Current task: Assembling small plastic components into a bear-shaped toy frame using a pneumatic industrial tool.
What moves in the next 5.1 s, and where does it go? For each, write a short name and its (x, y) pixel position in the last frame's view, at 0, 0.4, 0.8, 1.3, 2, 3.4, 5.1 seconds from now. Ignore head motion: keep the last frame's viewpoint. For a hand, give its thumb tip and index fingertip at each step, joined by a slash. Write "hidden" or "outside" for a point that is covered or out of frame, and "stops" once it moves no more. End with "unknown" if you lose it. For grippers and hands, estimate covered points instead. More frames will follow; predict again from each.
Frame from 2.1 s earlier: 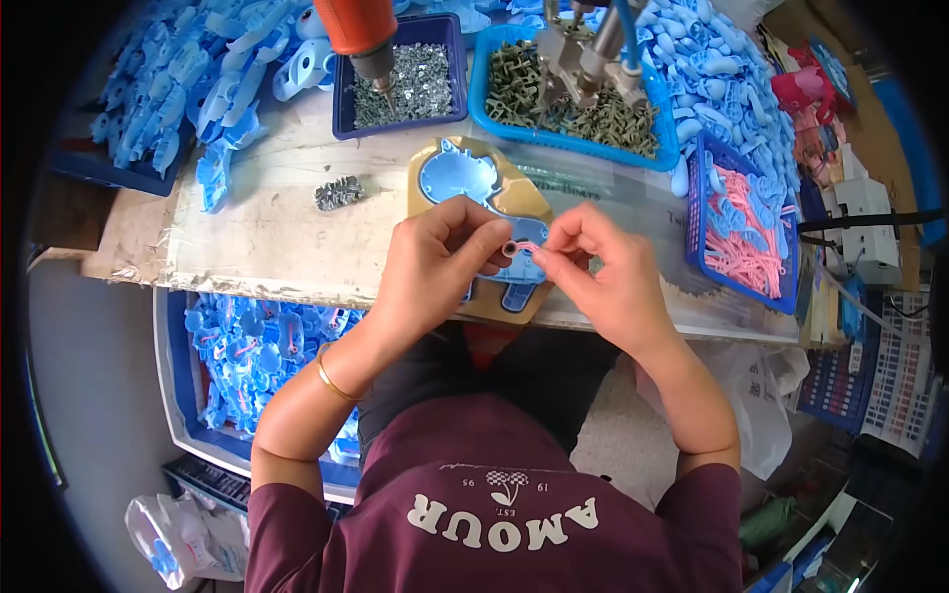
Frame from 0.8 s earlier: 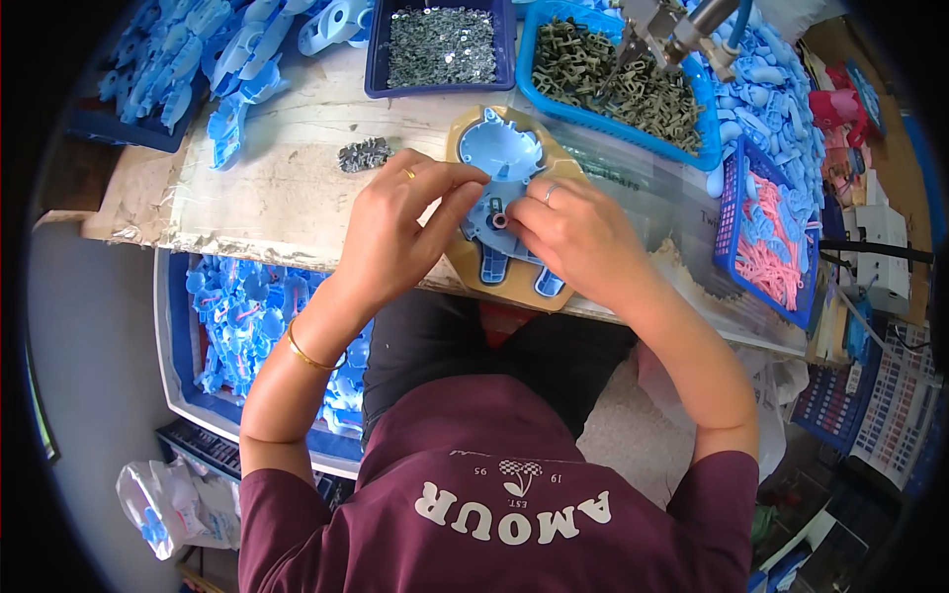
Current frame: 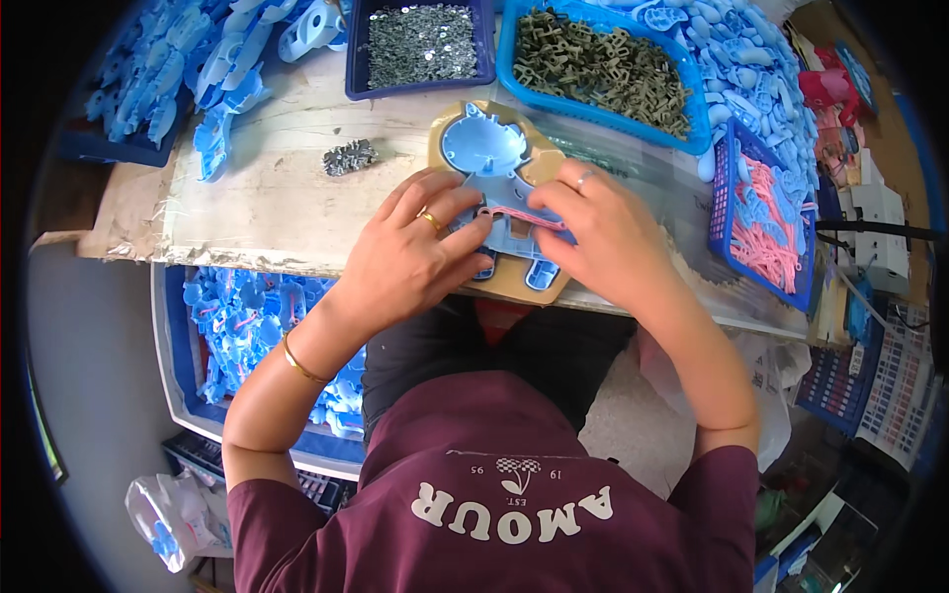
orange electric screwdriver: outside outside outside outside outside (680, 78) hidden
metal pneumatic tool with blue hose: (649, 16) (649, 16) (649, 16) hidden hidden hidden (644, 38)
left hand: (477, 261)/(483, 227) (470, 259)/(485, 222) (474, 233)/(480, 204) (446, 59)/(436, 46) (465, 107)/(451, 95) (544, 259)/(544, 212) (504, 268)/(521, 219)
right hand: (539, 225)/(542, 212) (553, 226)/(558, 223) (448, 65)/outside outside outside (582, 128)/(574, 81) unknown

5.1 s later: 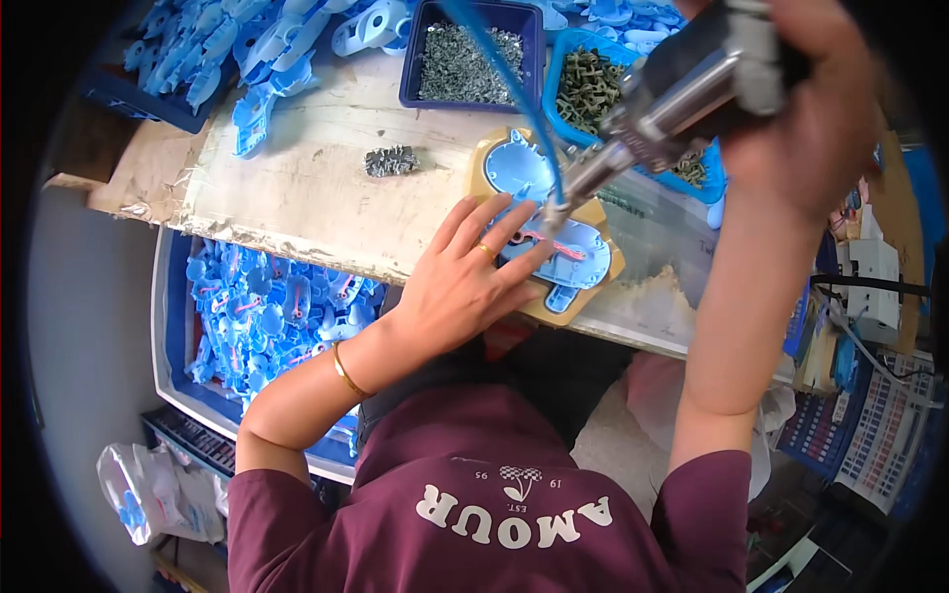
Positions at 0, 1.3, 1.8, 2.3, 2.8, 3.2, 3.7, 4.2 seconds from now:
metal pneumatic tool with blue hose: (682, 96) (655, 8) stops
blue toy body shell: (541, 219) (269, 335) hidden hidden hidden hidden hidden hidden
blue toy leg piece: hidden hidden (748, 143) (625, 288) (536, 268) (532, 256) (535, 268) (572, 266)
left hand: (524, 288)/(547, 244) (232, 361)/(225, 311) (404, 327)/(424, 280) (583, 301)/(638, 250) (521, 293)/(544, 263) (515, 299)/(537, 267) (518, 316)/(544, 285) (548, 319)/(574, 289)

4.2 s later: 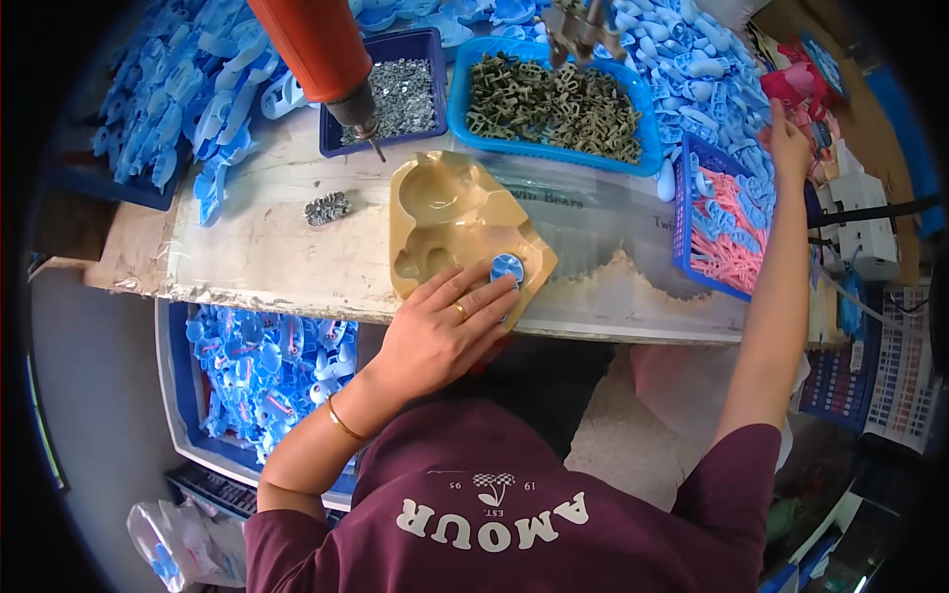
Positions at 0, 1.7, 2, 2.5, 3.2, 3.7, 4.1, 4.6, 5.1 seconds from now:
blue toy body shell: (216, 175) (417, 251) (449, 228) (455, 232) (471, 230) stops
small olive plastic clip: hidden hidden hidden hidden hidden hidden hidden (519, 225) (481, 253)
blue toy leg piece: (506, 273) hidden hidden (496, 306) stops
left hand: (496, 329)/(513, 295) (341, 269)/(362, 229) (361, 257)/(372, 228) (446, 287)/(453, 229) (482, 294)/(492, 228) (482, 295)/(490, 232) (481, 297)/(491, 232) (502, 222)/(501, 209) (462, 235)/(462, 229)
right hand: (765, 101)/(764, 116) (441, 350)/(440, 279) (444, 287)/(462, 241) (522, 306)/(513, 268) (524, 296)/(521, 233) (520, 116)/(518, 105) (548, 95)/(553, 91) (528, 239)/(531, 223) (733, 264)/(729, 253)

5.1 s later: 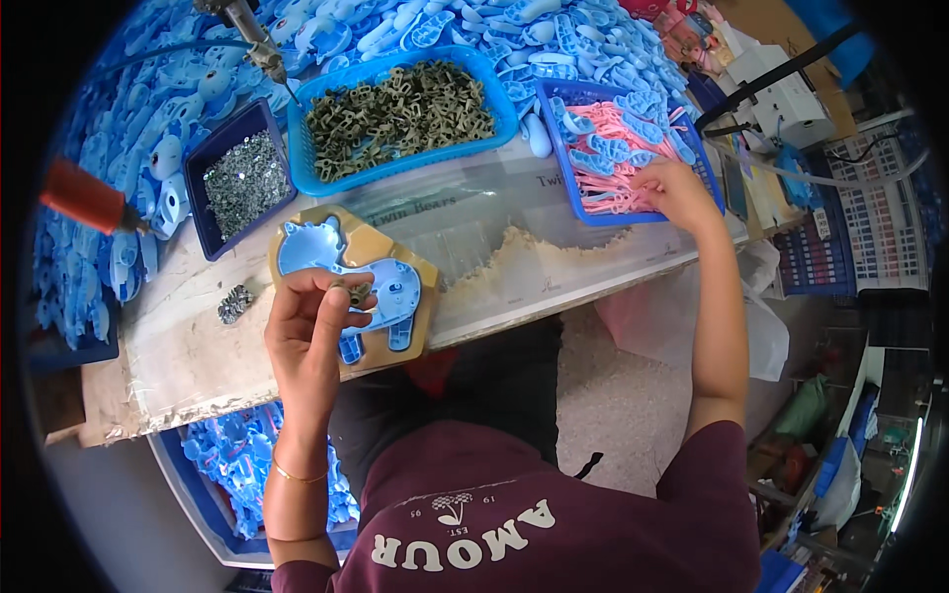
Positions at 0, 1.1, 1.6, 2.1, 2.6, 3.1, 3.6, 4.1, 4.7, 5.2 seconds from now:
orange electric screwdriver: (82, 196) (82, 196) (82, 196) (82, 196) (82, 196) (82, 196) hidden hidden (182, 151) (256, 47)
small olive plastic clip: (359, 295) (370, 298) (362, 298) (370, 321) (354, 313) (332, 297) hidden hidden (307, 309) (307, 309)
pink plastic lever: hidden (413, 263) (404, 273) (409, 296) (370, 292) (358, 298) (378, 294) (377, 287) (397, 284) (397, 284)
left hand: (333, 287)/(335, 280) (356, 277)/(363, 284) (347, 275)/(354, 281) (361, 295)/(364, 298) (279, 279)/(289, 263) (294, 306)/(292, 291) (354, 342)/(343, 310) (354, 339)/(342, 309) (234, 227)/(230, 229) (271, 193)/(260, 194)
right hand: (647, 188)/(639, 179) (430, 271)/(427, 257) (419, 289)/(431, 272) (419, 308)/(403, 290) (371, 298)/(369, 289) (363, 301)/(362, 290) (403, 298)/(405, 288) (401, 289)/(404, 280) (93, 217)/(103, 144) (192, 161)/(198, 97)

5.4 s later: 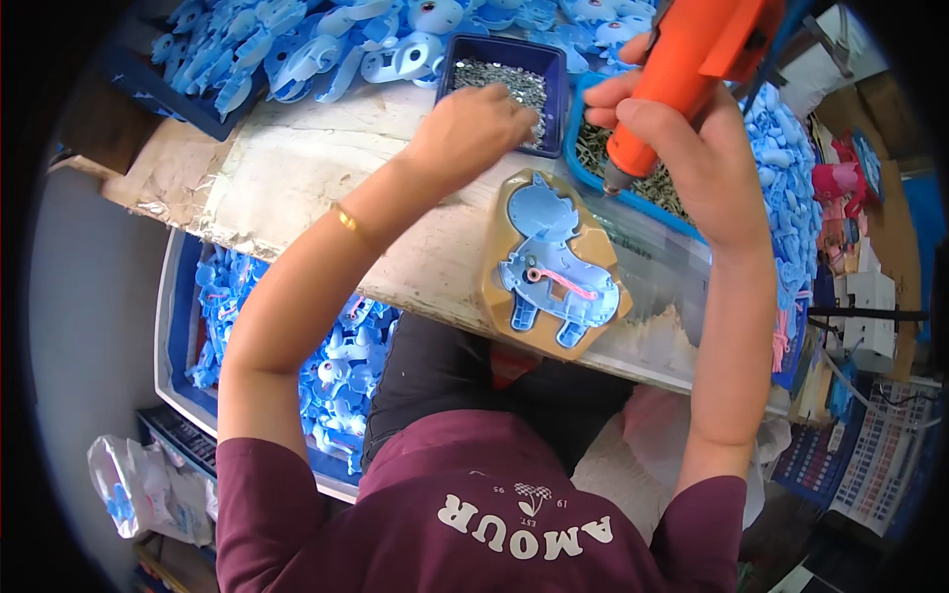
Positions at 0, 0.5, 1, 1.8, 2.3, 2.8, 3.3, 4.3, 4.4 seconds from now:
orange electric screwdriver: (687, 67) (735, 140) (744, 155) (708, 172) (705, 184) (645, 120) (406, 27) stops
metal pneumatic tool with blue hose: hidden hidden hidden hidden hidden hidden hidden (656, 167) (679, 151)
left hand: (521, 145)/(509, 133) (587, 276)/(581, 259) (590, 289)/(586, 270) (567, 313)/(569, 280) (566, 313)/(566, 281) (540, 315)/(551, 283) (534, 319)/(552, 281) (531, 318)/(546, 285) (530, 317)/(543, 285)
right hand: (624, 101)/(620, 52) (659, 249)/(684, 185) (638, 181)/(646, 141) (632, 225)/(628, 180) (628, 232)/(634, 195) (678, 156)/(666, 95) unknown

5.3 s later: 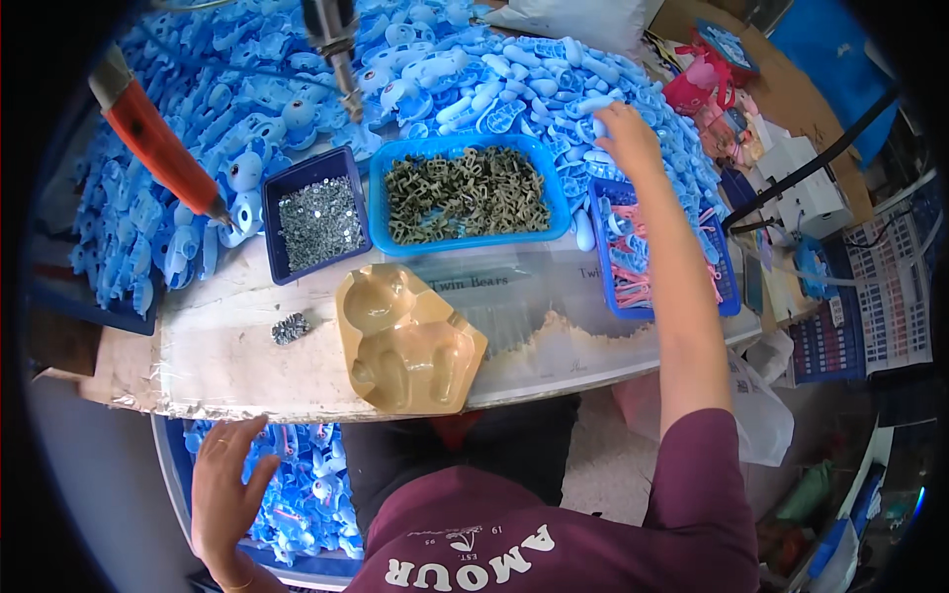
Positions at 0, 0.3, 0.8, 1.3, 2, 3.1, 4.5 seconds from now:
blue toy leg piece: hidden hidden (497, 348) (449, 341) (434, 352) (446, 365) (438, 390)
blue toy leg piece: hidden hidden hidden hidden hidden (420, 353) (394, 383)
blue toy body shell: hidden hidden hidden hidden hidden (230, 228) (203, 264)
left hand: (267, 460)/(255, 422) (363, 426)/(368, 394) (482, 405)/(498, 376) (449, 398)/(455, 365) (438, 405)/(440, 376) (450, 422)/(462, 399) (210, 272)/(187, 259)
right hand: (600, 139)/(595, 113) (634, 130)/(629, 108) (525, 338)/(484, 325) (558, 129)/(558, 109) (533, 119)/(531, 107) (457, 333)/(447, 329) (398, 374)/(389, 367)

